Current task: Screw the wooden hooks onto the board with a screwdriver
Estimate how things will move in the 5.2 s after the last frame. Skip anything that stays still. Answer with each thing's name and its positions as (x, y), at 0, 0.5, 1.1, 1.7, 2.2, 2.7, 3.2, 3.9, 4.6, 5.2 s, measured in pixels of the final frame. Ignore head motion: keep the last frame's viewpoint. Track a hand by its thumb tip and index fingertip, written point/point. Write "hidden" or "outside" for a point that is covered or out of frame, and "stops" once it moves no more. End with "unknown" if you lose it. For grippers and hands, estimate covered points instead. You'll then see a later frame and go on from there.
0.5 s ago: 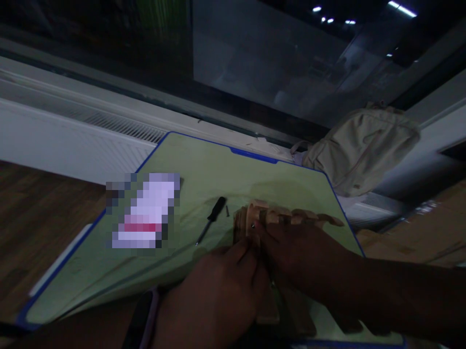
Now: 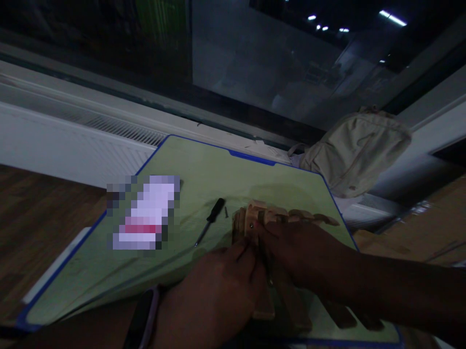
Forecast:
black-handled screwdriver: (212, 217) (212, 217) (210, 207) (288, 206) (275, 204) (276, 205) (273, 204) (264, 202) (261, 201) (256, 202)
left hand: (248, 273)/(260, 263) (252, 273)/(256, 273) (256, 270)/(259, 270) (241, 265)/(262, 251) (246, 267)/(262, 253) (247, 268)/(261, 254) (247, 268)/(264, 255) (244, 268)/(267, 259) stops
right hand: (273, 245)/(260, 242) (220, 210)/(219, 214) (214, 203)/(209, 204) (314, 216)/(298, 215) (295, 214)/(285, 217) (299, 213)/(285, 215) (294, 210)/(282, 218) (281, 214)/(268, 212) (266, 216)/(263, 206) (261, 206)/(263, 201)

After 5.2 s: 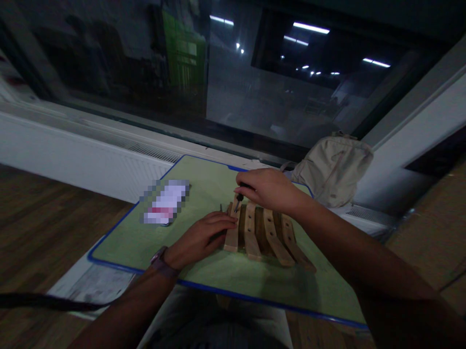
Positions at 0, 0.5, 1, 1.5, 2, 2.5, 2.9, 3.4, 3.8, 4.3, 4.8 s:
right hand: (236, 189)/(239, 188) (236, 192)/(236, 190) (237, 193)/(234, 190) (248, 191)/(233, 187) (240, 190)/(220, 183) (241, 193)/(232, 196) (237, 199)/(234, 194) (233, 191)/(222, 185) (234, 195)/(236, 190) (234, 195)/(238, 191) (234, 196)/(240, 191)

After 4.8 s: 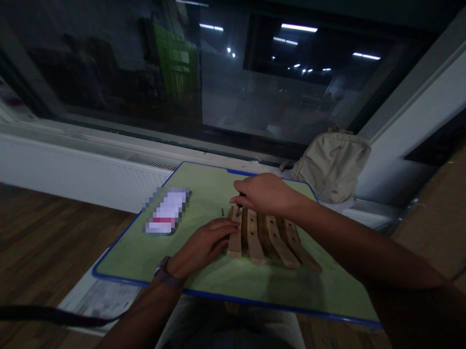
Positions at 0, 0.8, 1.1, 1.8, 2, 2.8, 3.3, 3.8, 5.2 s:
right hand: (234, 200)/(240, 195) (241, 202)/(229, 202) (232, 199)/(244, 198) (239, 203)/(231, 197) (243, 201)/(232, 202) (233, 201)/(237, 196) (236, 203)/(229, 194) (236, 200)/(225, 195) (236, 205)/(234, 200)

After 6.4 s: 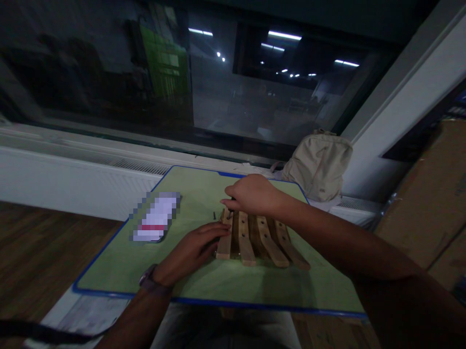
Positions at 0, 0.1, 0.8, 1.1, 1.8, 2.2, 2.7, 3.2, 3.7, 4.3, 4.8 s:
black-handled screwdriver: (232, 204) (233, 204) (223, 199) (229, 196) (233, 197) (230, 196) (227, 199) (220, 201) stops
left hand: (218, 241)/(232, 234) (214, 237)/(231, 230) (230, 200)/(225, 200) (234, 200)/(228, 186) (243, 193)/(239, 192) (237, 190)/(235, 188) (231, 194)/(229, 187) (220, 194)/(218, 186) (217, 194)/(216, 182) (223, 198)/(218, 190) (225, 200)/(218, 190)
right hand: (222, 202)/(234, 199) (223, 203)/(234, 200) (212, 191)/(232, 197) (304, 181)/(289, 186) (293, 267)/(285, 213) (279, 261)/(285, 214) (282, 266)/(284, 215) (284, 269)/(287, 215) stops

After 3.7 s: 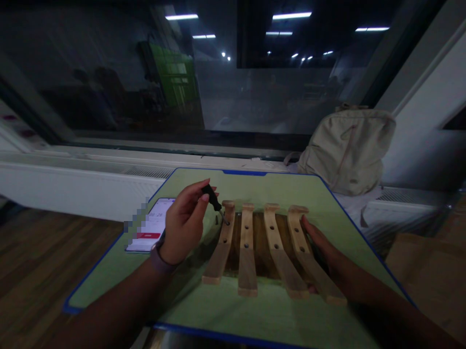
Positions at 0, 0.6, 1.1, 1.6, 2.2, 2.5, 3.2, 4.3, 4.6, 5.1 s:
left hand: (209, 196)/(208, 181) (214, 201)/(208, 191) (217, 204)/(207, 192) (218, 204)/(208, 191) (212, 198)/(205, 186) (214, 203)/(207, 188) (209, 197)/(207, 183) (220, 207)/(209, 197) (215, 202)/(205, 180) (214, 198)/(209, 185)

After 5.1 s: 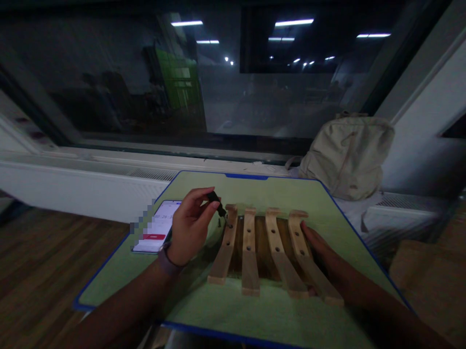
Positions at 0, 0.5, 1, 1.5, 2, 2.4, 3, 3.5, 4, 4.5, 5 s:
left hand: (219, 202)/(214, 189) (218, 202)/(209, 194) (218, 208)/(213, 200) (214, 203)/(205, 195) (214, 204)/(206, 196) (215, 206)/(212, 198) (217, 205)/(210, 197) (219, 205)/(218, 189) (220, 205)/(217, 190) (214, 199)/(211, 190) (213, 197)/(209, 182)
right hand: (307, 291)/(305, 224) (300, 287)/(304, 223) (296, 289)/(301, 223) (295, 287)/(301, 223) (297, 285)/(301, 223) (297, 286)/(301, 223) (300, 285)/(302, 223) (306, 291)/(304, 223) stops

